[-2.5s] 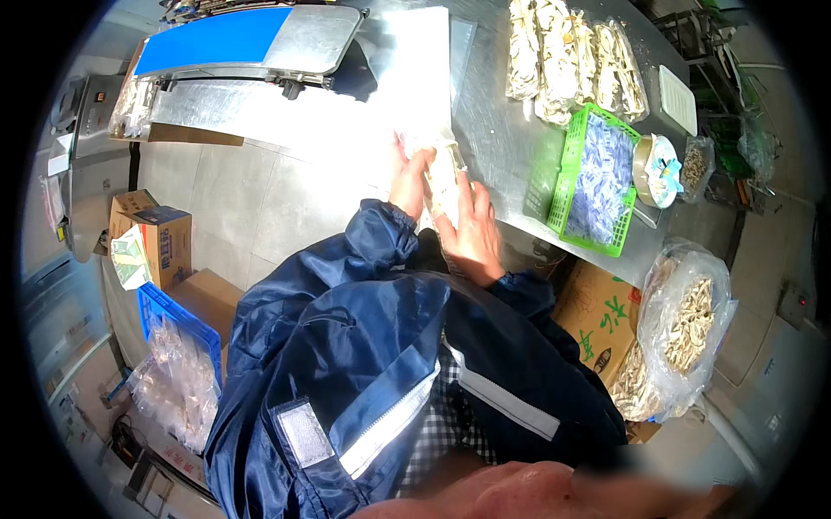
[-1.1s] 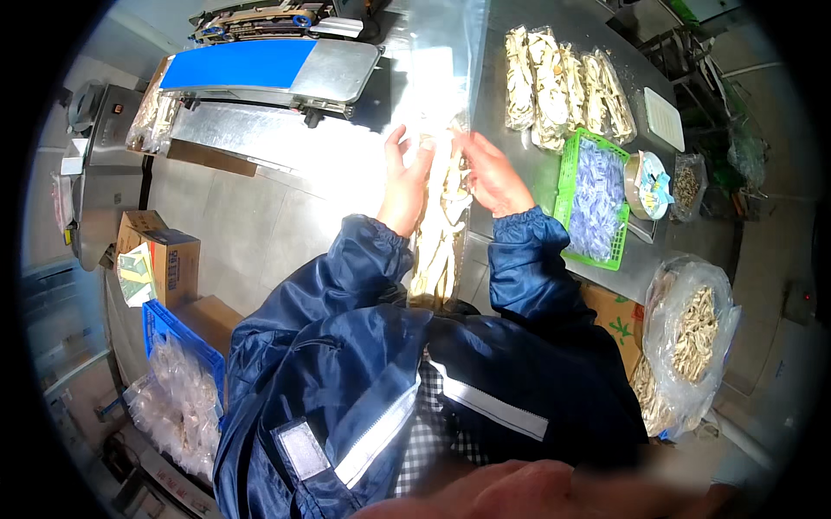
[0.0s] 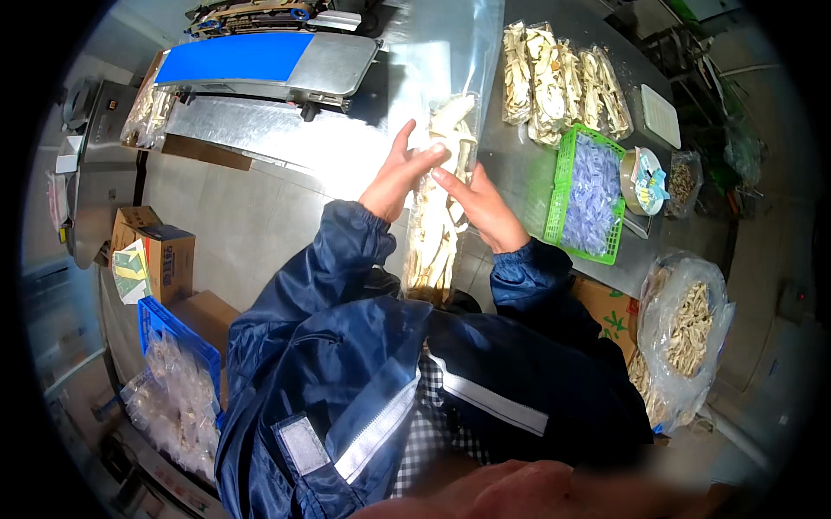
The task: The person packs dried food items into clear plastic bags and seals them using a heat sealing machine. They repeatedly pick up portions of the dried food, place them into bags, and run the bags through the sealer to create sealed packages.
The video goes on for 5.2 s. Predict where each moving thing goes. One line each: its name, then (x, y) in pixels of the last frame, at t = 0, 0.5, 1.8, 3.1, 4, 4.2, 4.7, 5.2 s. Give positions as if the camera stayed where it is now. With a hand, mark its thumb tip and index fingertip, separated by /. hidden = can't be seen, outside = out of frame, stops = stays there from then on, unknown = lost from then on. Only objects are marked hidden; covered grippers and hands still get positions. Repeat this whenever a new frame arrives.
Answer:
clear pack of pale dried strips: (440, 197) (425, 204) (415, 192) (420, 200) (425, 205) (428, 204) (424, 196) (420, 194)
long clear plastic outer bag: (448, 80) (425, 96) (415, 108) (412, 112) (423, 128) (428, 129) (422, 132) (420, 148)
left hand: (430, 146)/(422, 129) (419, 163)/(422, 151) (427, 200)/(419, 167) (439, 204)/(398, 158) (431, 209)/(399, 175) (430, 218)/(402, 190) (426, 231)/(403, 207) (418, 259)/(398, 214)
right hand: (440, 170)/(443, 152) (441, 144)/(425, 140) (436, 170)/(435, 159) (450, 183)/(451, 172) (454, 215)/(454, 213) (453, 226)/(455, 225) (446, 227)/(447, 225) (426, 265)/(433, 261)

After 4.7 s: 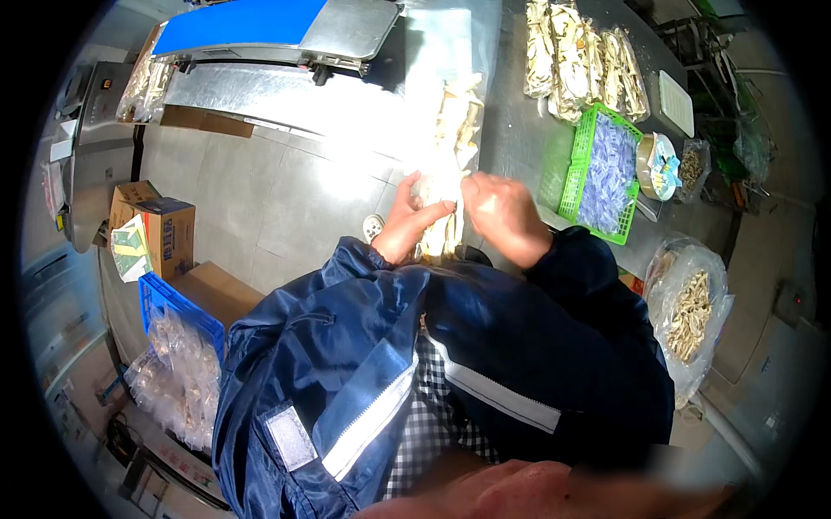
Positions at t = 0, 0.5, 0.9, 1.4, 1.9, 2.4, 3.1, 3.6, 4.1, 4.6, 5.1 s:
clear pack of pale dried strips: (448, 166) (443, 164) (447, 157) (474, 156) (501, 169) (449, 139) (435, 151) (436, 149) (462, 144) (486, 106) (512, 84)
long clear plastic outer bag: (451, 101) (447, 118) (454, 111) (494, 114) (530, 134) (460, 101) (448, 119) (444, 120) (473, 113) (490, 79) (517, 64)
left hand: (451, 203)/(424, 176) (441, 231)/(418, 183) (443, 217)/(429, 181) (440, 228)/(429, 181) (450, 253)/(436, 178) (431, 217)/(414, 171) (411, 236)/(398, 181) (403, 192)/(436, 194) (434, 192)/(457, 193) (495, 185)/(479, 139) (520, 160)/(492, 109)
right hand: (472, 200)/(473, 198) (450, 237)/(458, 233) (483, 172)/(484, 162) (547, 76)/(538, 74) (602, 18)/(611, 31) (582, 75)/(602, 70) (452, 170)/(433, 159) (452, 190)/(459, 178) (474, 197)/(481, 189) (511, 163)/(525, 159) (529, 153)/(528, 155)

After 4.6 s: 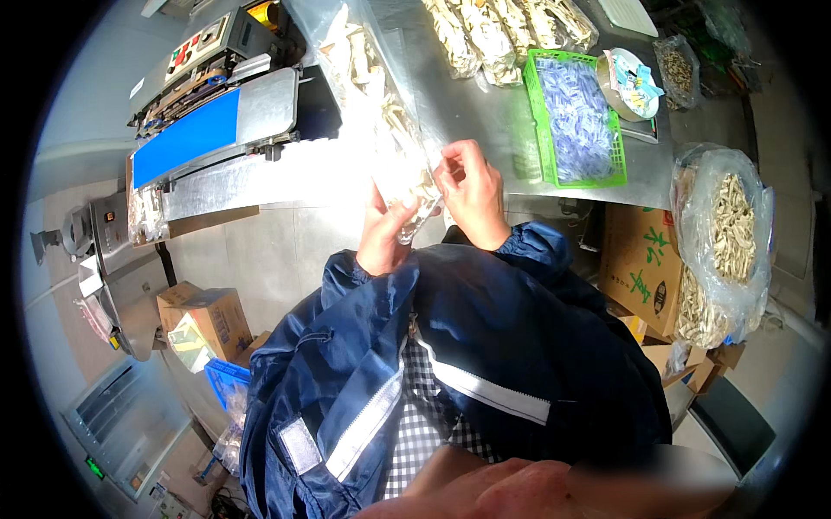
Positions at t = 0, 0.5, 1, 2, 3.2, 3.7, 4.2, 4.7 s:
clear pack of pale dried strips: (384, 127) (401, 91) (398, 131) (378, 138) (468, 175) (508, 188) (500, 200) (497, 202)
long clear plastic outer bag: (374, 101) (395, 70) (390, 113) (376, 121) (454, 152) (500, 165) (491, 175) (489, 173)
left hand: (416, 199)/(398, 158) (430, 164)/(397, 124) (420, 170)/(395, 153) (372, 193)/(351, 169) (467, 168)/(479, 162) (517, 190)/(460, 162) (516, 204)/(496, 177) (463, 159)/(434, 132)
right hand: (440, 164)/(450, 154) (455, 145)/(458, 147) (446, 165)/(449, 167) (395, 186)/(400, 183) (489, 256)/(511, 244) (508, 262)/(535, 235) (498, 271)/(530, 243) (497, 280)/(535, 255)

